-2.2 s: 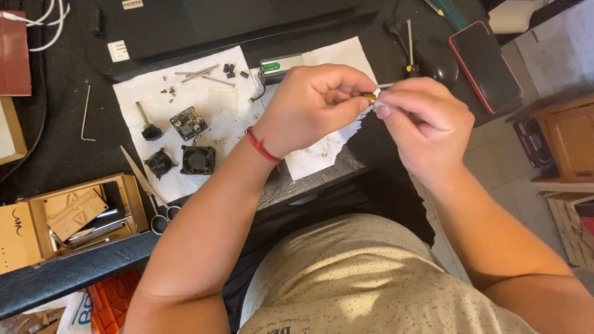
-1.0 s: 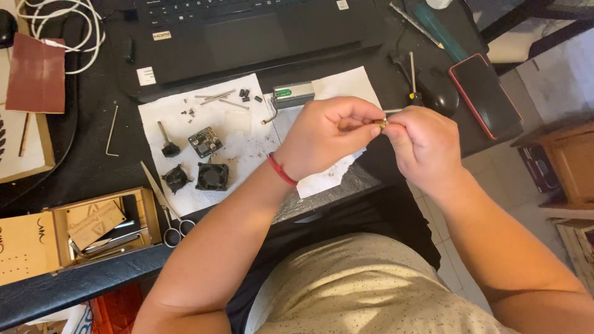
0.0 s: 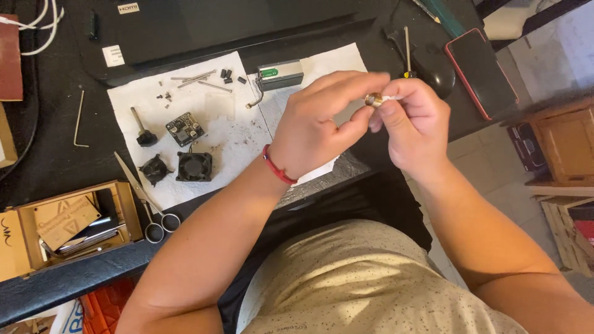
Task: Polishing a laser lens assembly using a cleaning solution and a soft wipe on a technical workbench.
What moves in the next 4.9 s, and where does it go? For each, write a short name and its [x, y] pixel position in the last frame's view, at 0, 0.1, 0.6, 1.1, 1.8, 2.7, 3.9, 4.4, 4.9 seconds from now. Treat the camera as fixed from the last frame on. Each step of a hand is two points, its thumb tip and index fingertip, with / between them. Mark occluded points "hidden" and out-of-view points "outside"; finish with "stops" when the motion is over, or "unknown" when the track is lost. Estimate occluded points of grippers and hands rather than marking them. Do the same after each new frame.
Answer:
small brass lens assembly: [374, 99] [375, 103] [376, 116] [372, 109] [376, 116] [373, 111] [368, 99] [374, 100] [376, 101]
small twisted white wipe: [390, 97] [388, 98] [380, 115] [375, 108] [379, 115] [379, 109] [403, 106] [396, 93] [394, 92]
left hand: [367, 109]/[385, 81] [367, 114]/[384, 71] [363, 119]/[399, 76] [365, 110]/[388, 67] [369, 115]/[392, 79] [356, 122]/[394, 72] [359, 112]/[383, 64] [372, 112]/[382, 61] [364, 106]/[382, 66]
right hand: [386, 102]/[383, 102] [389, 103]/[379, 104] [382, 102]/[370, 119] [381, 110]/[383, 108] [385, 99]/[372, 123] [374, 111]/[391, 114] [403, 108]/[407, 103] [399, 99]/[406, 93] [391, 95]/[409, 98]

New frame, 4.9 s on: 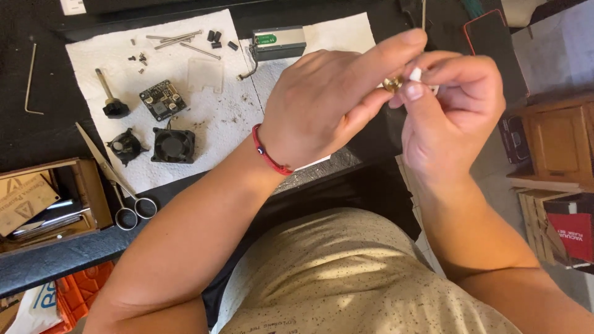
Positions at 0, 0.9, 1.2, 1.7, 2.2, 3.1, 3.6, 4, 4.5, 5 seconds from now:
small brass lens assembly: [393, 83] [396, 84] [398, 86] [406, 90] [402, 80] [396, 84] [387, 96] [397, 90] [396, 94] [396, 101]
small twisted white wipe: [417, 75] [413, 88] [416, 91] [428, 102] [415, 108] [398, 117] [409, 101] [413, 96] [410, 97] [422, 105]
left hand: [376, 88]/[408, 40] [385, 101]/[406, 27] [395, 100]/[396, 13] [393, 94]/[397, 21] [393, 91]/[368, 5] [386, 94]/[407, 39] [375, 107]/[415, 57] [386, 100]/[411, 44] [390, 103]/[406, 37] [384, 112]/[414, 44]
right hand: [413, 78]/[434, 83] [409, 89]/[413, 81] [408, 89]/[413, 83] [406, 96]/[419, 89] [416, 114]/[412, 124] [402, 119]/[406, 120] [391, 102]/[408, 93] [409, 99]/[412, 95] [404, 97]/[412, 93] [402, 102]/[410, 100]

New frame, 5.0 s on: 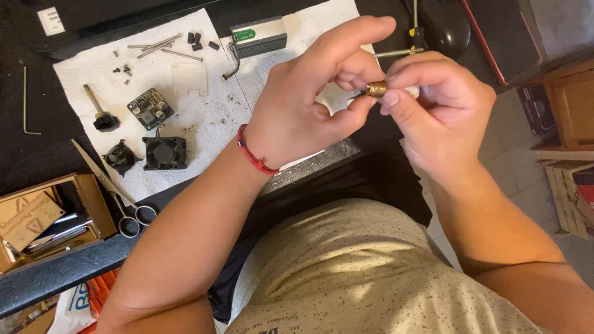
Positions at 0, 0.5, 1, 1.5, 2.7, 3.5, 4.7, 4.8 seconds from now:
small brass lens assembly: [376, 89] [376, 82] [382, 88] [382, 85] [375, 64] [374, 67] [365, 75] [368, 80]
small twisted white wipe: [407, 91] [403, 85] [411, 88] [407, 91] [451, 74] [424, 93] [384, 143] [395, 141]
left hand: [366, 102]/[386, 27] [374, 93]/[368, 7] [375, 101]/[383, 33] [385, 94]/[376, 7] [371, 77]/outside [366, 77]/outside [353, 88]/[385, 26] [355, 90]/[392, 36]
right hand: [385, 89]/[394, 86] [386, 84]/[397, 76] [398, 85]/[398, 85] [393, 86]/[395, 87] [468, 70]/[459, 67] [440, 87]/[436, 89] [388, 131]/[365, 71] [396, 129]/[363, 77]

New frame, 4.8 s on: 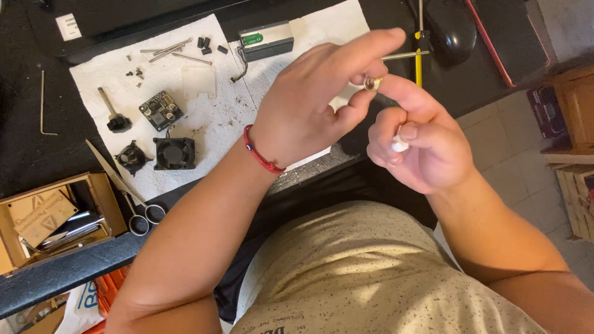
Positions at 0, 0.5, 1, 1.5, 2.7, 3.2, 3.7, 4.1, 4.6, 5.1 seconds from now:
small brass lens assembly: [372, 83] [376, 81] [373, 86] [375, 89] [376, 85] [375, 83] [374, 78] [369, 72] [366, 76] [363, 80]
small twisted white wipe: [399, 144] [400, 144] [401, 141] [411, 110] [392, 109] [392, 109] [386, 108] [418, 104] [393, 82] [393, 74]
left hand: [359, 94]/[396, 41] [372, 90]/[393, 25] [368, 87]/[396, 36] [377, 96]/[391, 38] [376, 91]/[372, 25] [370, 82]/[383, 36] [371, 80]/[381, 23] [372, 78]/[385, 20] [362, 76]/[396, 30] [355, 87]/[381, 57]
right hand: [400, 132]/[367, 81] [402, 132]/[374, 84] [400, 131]/[360, 77] [419, 100]/[423, 74] [389, 107]/[387, 102] [382, 107]/[385, 102] [383, 104]/[381, 107] [400, 103]/[409, 96] [380, 80]/[386, 75] [391, 77]/[401, 77]

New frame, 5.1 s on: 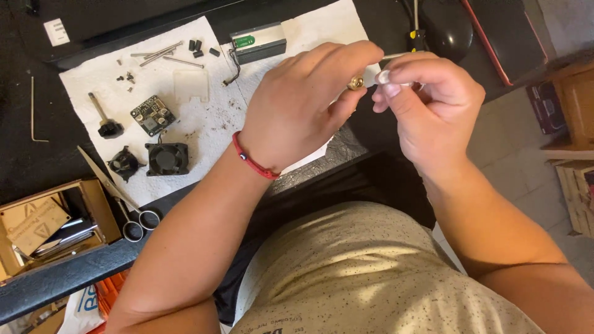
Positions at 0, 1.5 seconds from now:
small brass lens assembly: [355, 83] [377, 103]
left hand: [348, 91]/[373, 61] [359, 108]/[402, 64]
right hand: [384, 81]/[394, 81] [392, 95]/[390, 108]

